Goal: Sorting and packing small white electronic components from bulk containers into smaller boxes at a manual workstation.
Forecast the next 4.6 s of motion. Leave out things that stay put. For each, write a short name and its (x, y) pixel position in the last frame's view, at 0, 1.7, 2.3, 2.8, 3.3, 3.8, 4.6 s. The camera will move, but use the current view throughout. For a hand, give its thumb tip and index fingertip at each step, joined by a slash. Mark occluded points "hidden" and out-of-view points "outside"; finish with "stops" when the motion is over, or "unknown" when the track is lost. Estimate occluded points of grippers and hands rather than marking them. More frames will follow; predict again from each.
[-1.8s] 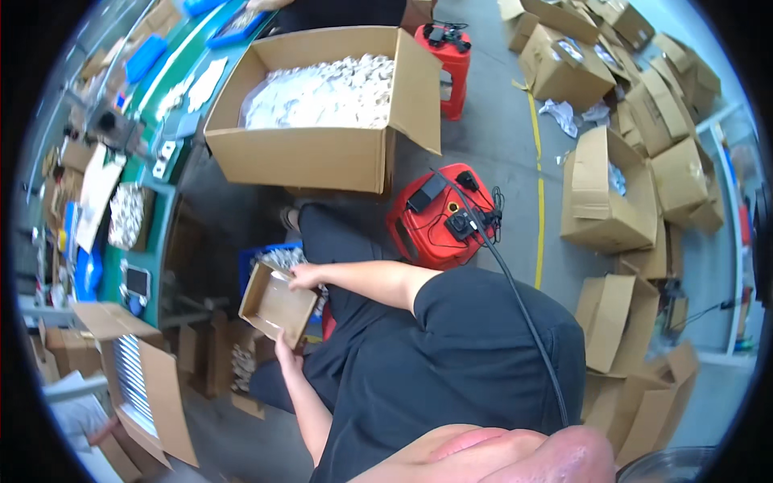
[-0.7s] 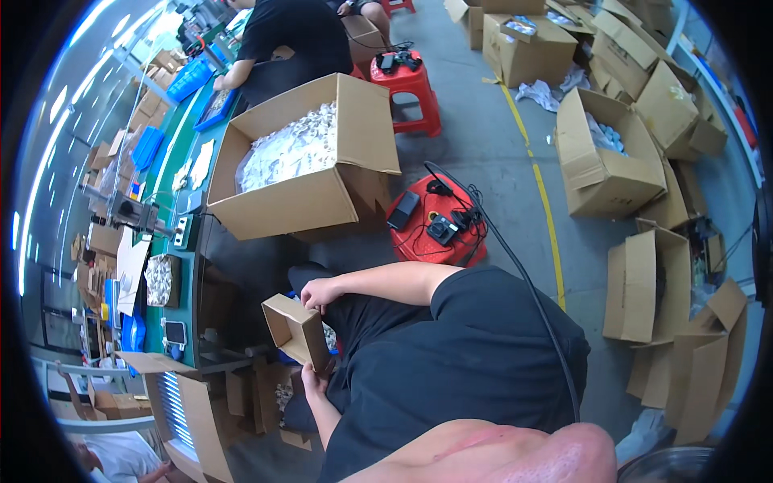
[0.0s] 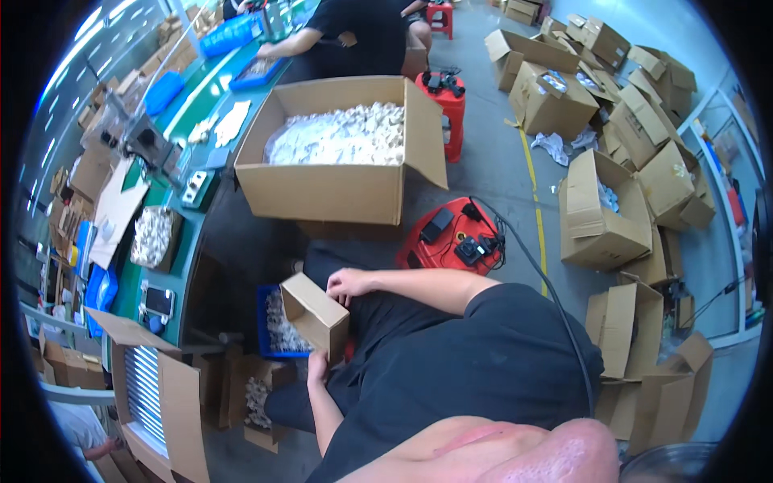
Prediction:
small empty cardboard box: (314, 316) (274, 364) (260, 368) (227, 350) (175, 301) (153, 278) (165, 255)
small cardboard box of white components: (156, 238) (165, 230) (179, 237) (186, 240) (205, 225) (217, 231) (275, 264)
left hand: (326, 346)/(330, 344) (295, 399)/(289, 392) (288, 404)/(284, 390) (253, 394)/(248, 381) (191, 353)/(195, 335) (147, 300)/(151, 295) (189, 293)/(188, 286)
right hand: (328, 292)/(329, 292) (182, 228)/(190, 237) (199, 234)/(200, 237) (207, 235)/(197, 233) (228, 227)/(216, 225) (252, 221)/(235, 221) (325, 250)/(302, 248)

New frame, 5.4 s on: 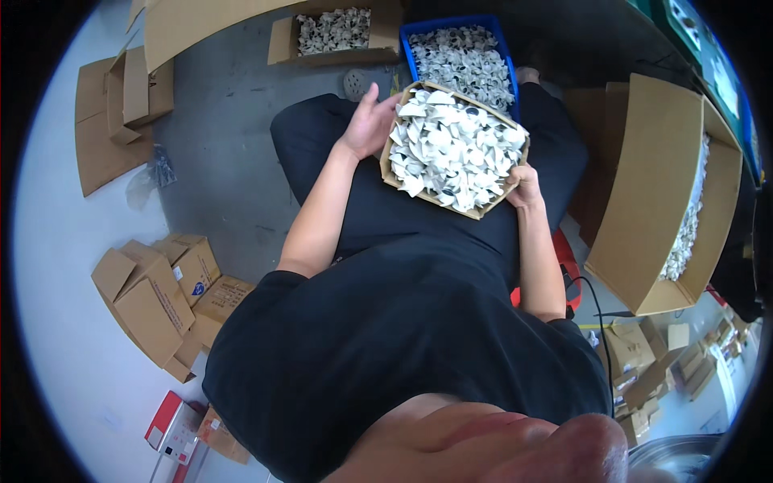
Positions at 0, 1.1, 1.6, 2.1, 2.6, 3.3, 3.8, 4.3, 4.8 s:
small cardboard box of white components: (454, 149) (472, 179) (470, 142) (405, 136) (362, 134) (284, 144) (275, 144) (287, 141) (269, 141)
left hand: (381, 86)/(419, 94) (445, 87)/(443, 62) (427, 95)/(436, 102) (322, 128)/(373, 111) (284, 147)/(330, 113) (229, 170)/(258, 135) (226, 171)/(252, 137) (237, 168)/(262, 134) (227, 175)/(250, 142)
right hand: (510, 180)/(491, 141) (523, 210)/(530, 164) (518, 188)/(509, 141) (478, 165)/(449, 122) (441, 145)/(419, 112) (355, 102)/(349, 110) (426, 135)/(430, 138) (435, 116)/(435, 117) (434, 117)/(435, 117)

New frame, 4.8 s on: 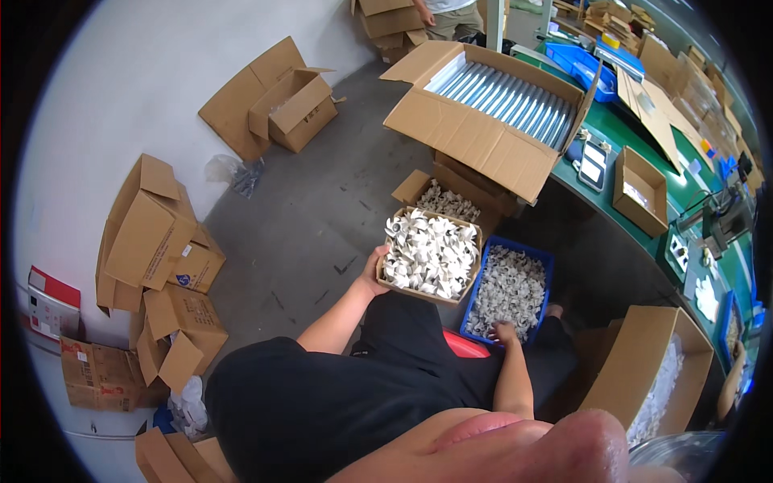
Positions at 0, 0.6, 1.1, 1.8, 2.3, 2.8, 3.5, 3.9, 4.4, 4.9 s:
small cardboard box of white components: (429, 256) (432, 253) (483, 258) (500, 258) (517, 277) (472, 264) (476, 282) (474, 286) (480, 289) (492, 294)
left hand: (388, 246)/(412, 245) (389, 243)/(413, 240) (440, 239)/(464, 238) (461, 235)/(485, 237) (482, 256)/(500, 261) (432, 251)/(454, 252) (445, 272)/(458, 273) (443, 275)/(458, 273) (451, 279)/(467, 275) (465, 283)/(482, 284)
right hand: (492, 323)/(490, 323) (489, 326)/(487, 327) (490, 322)/(488, 325) (495, 312)/(492, 313) (559, 299)/(538, 284) (540, 269)/(498, 249) unknown

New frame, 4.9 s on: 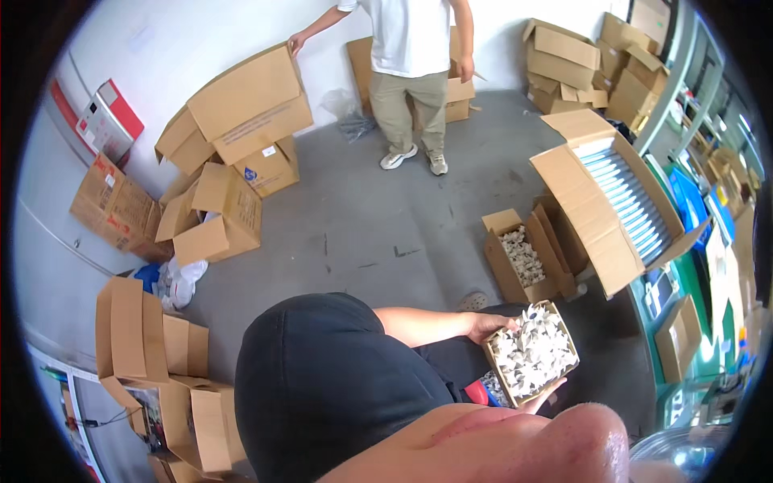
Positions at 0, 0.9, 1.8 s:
small cardboard box of white components: (531, 353) (565, 377) (596, 455)
left hand: (518, 330)/(528, 339) (574, 334)/(572, 352) (672, 333)/(675, 327)

